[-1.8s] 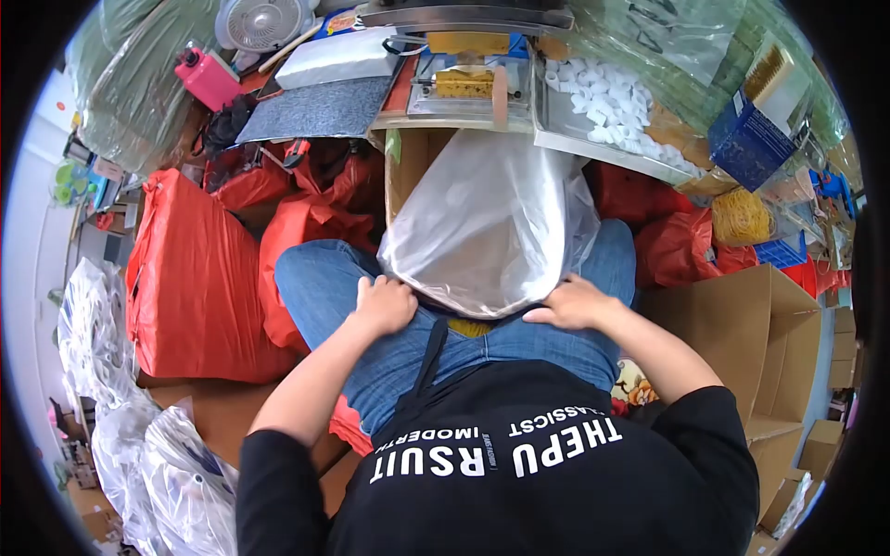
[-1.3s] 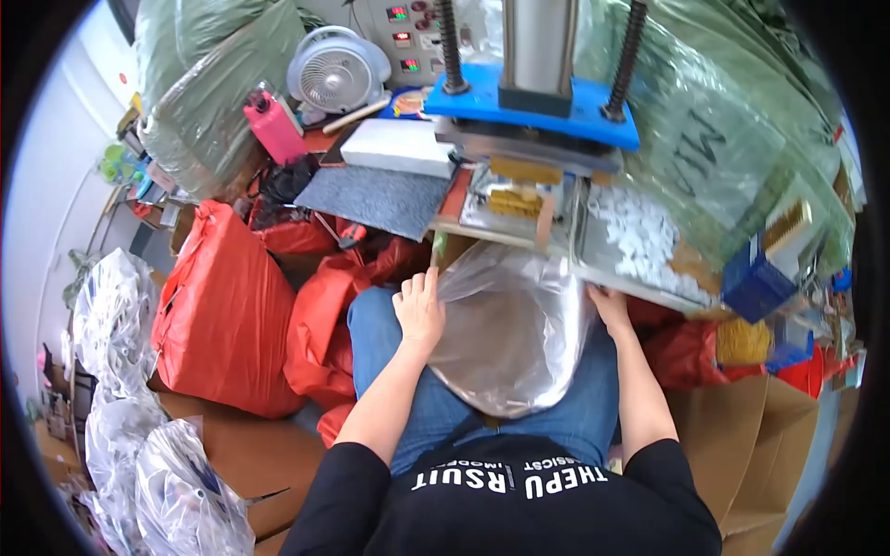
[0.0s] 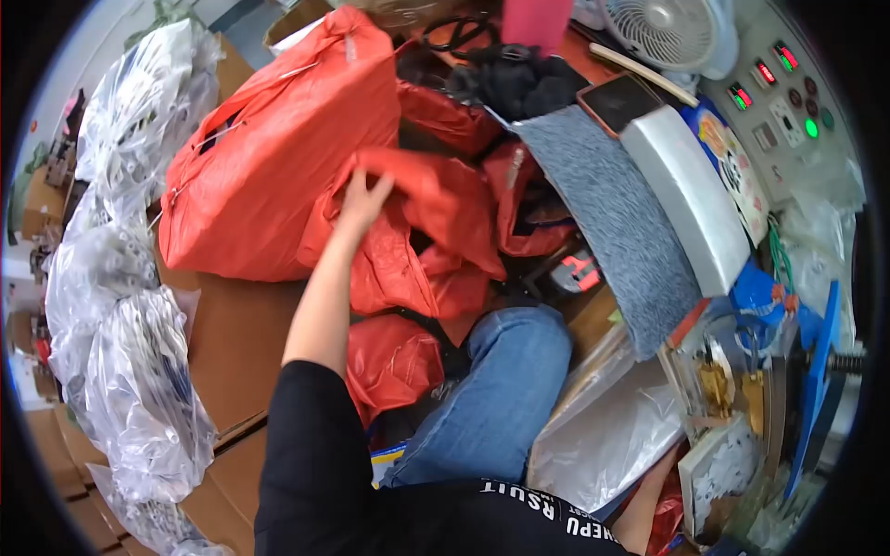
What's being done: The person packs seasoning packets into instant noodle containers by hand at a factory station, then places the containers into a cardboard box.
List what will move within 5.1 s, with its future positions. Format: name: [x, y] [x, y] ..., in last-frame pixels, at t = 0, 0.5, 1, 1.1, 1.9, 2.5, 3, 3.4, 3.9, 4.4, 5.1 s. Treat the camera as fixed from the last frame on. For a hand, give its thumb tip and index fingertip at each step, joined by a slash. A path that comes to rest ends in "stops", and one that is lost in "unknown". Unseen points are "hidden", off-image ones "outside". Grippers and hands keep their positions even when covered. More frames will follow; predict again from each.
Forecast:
crumpled red woven sack: [410, 236] [411, 250] [420, 254] [417, 254] [419, 247] [546, 388] stops
stack of blue and white soup pouches: hidden hidden hidden hidden hidden [594, 484] [553, 530] [609, 513] [682, 550] [590, 513] [678, 389]
left hand: [389, 175]/[371, 161] [420, 257]/[425, 260] [454, 253]/[458, 254] [446, 256]/[450, 257] [411, 263]/[414, 262] [512, 524]/[550, 453] [512, 502]/[504, 450] [565, 510]/[569, 462] [632, 527]/[652, 501] [549, 495]/[547, 481] [608, 361]/[625, 281]
right hand: [612, 408]/[620, 397] [618, 410]/[625, 401] [657, 410]/[665, 402] [654, 412]/[661, 405] [653, 446]/[659, 439] [603, 544]/[629, 450] [558, 531]/[579, 503] [603, 491]/[637, 453] [663, 533]/[671, 532] outside outside

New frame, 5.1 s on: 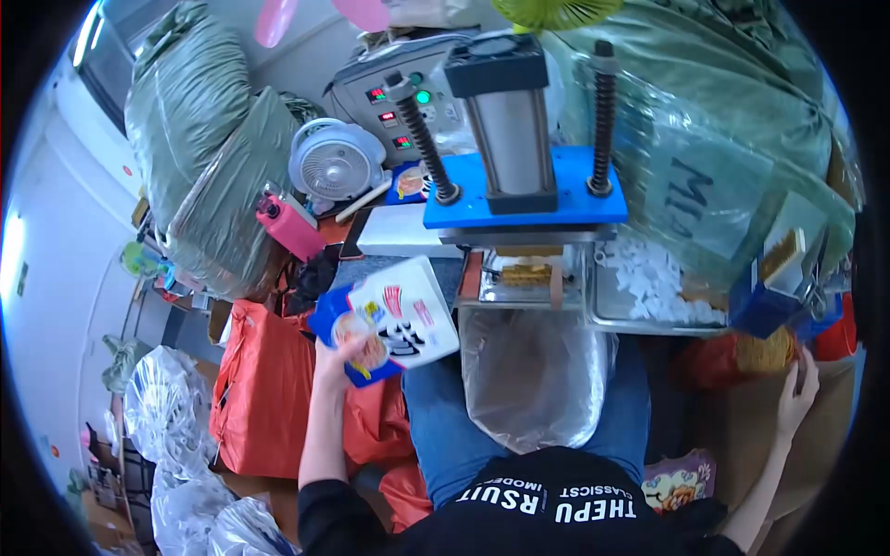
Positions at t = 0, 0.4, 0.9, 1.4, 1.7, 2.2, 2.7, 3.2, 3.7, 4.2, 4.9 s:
stack of blue and white soup pouches: [387, 320] [401, 240] [404, 248] [402, 235] stops
blue and white soup pouch: hidden hidden hidden [396, 259] [404, 277] [437, 257] [534, 322] [519, 263] [516, 273] stops
blue and white soup pouch: hidden hidden hidden hidden hidden hidden hidden hidden [430, 287] [499, 346] [533, 316]
small white plastic spout: hidden hidden hidden hidden hidden [581, 311] [555, 313] [544, 307] [533, 301] [521, 295] hidden
left hand: [361, 341]/[355, 313] [386, 246]/[369, 217] [390, 269]/[355, 238] [448, 339]/[437, 301] [421, 323]/[424, 304] [434, 322]/[435, 309] [520, 371]/[521, 370] [516, 299]/[517, 301] [434, 340]/[435, 311] [489, 357]/[486, 346] [513, 299]/[515, 299]
right hand: [799, 366]/[805, 349] [786, 388]/[786, 373] [604, 289]/[601, 269] [607, 294]/[601, 273] [601, 282]/[600, 271] [589, 320]/[584, 309] [565, 332]/[559, 291] [628, 312]/[626, 299] [611, 309]/[608, 294] [577, 329]/[573, 317] [611, 300]/[608, 281]

